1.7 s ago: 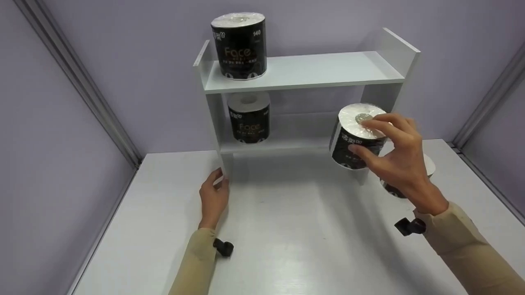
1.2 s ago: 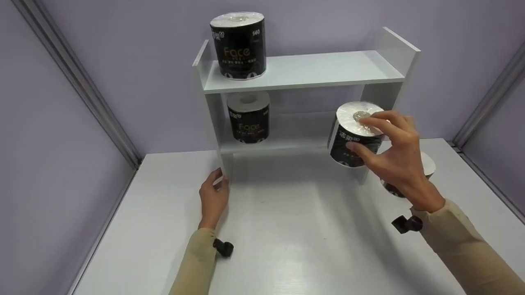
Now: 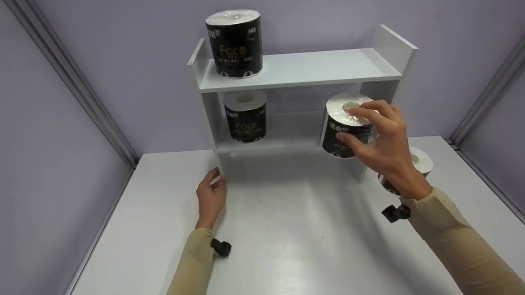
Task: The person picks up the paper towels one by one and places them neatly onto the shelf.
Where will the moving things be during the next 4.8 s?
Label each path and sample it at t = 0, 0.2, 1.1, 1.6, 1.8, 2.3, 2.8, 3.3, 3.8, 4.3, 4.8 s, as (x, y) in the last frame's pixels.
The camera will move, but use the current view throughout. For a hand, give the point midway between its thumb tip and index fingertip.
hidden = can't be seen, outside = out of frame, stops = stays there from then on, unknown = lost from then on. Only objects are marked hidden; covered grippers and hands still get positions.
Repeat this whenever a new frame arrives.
right hand: (343, 124) (342, 122) (342, 116) (341, 117) (340, 117) (340, 115) stops

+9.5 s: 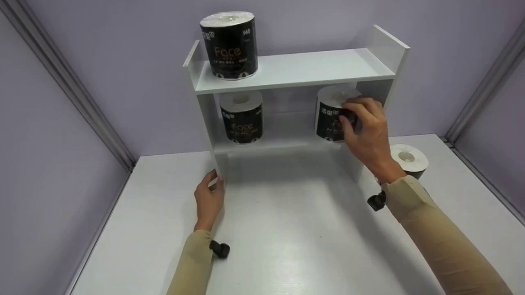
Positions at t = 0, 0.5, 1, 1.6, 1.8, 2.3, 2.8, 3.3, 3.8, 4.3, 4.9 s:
right hand: (341, 110) (340, 109) (340, 108) (340, 106) (340, 106) (340, 106) (341, 107) (343, 109) (346, 112) (352, 118) (358, 122)

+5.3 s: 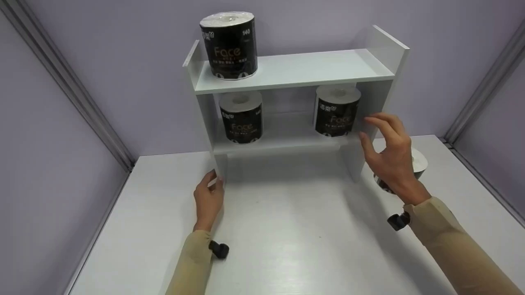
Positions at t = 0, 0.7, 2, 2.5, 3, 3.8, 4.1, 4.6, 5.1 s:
right hand: (362, 126) (369, 130) (380, 139) (386, 141) (391, 143) (393, 148) (395, 152) (395, 154) (395, 157)

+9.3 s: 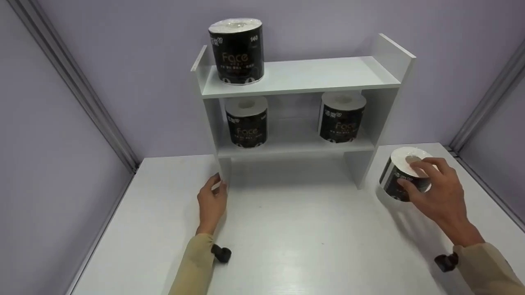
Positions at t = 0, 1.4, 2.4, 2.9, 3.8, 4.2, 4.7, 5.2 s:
black-wrapped paper roll: (407, 175) (410, 165) (410, 159) (409, 159) (412, 153) (411, 153) (410, 151) (409, 146)
right hand: (405, 174) (410, 162) (411, 157) (411, 155) (414, 149) (413, 148) (411, 146) (412, 142)

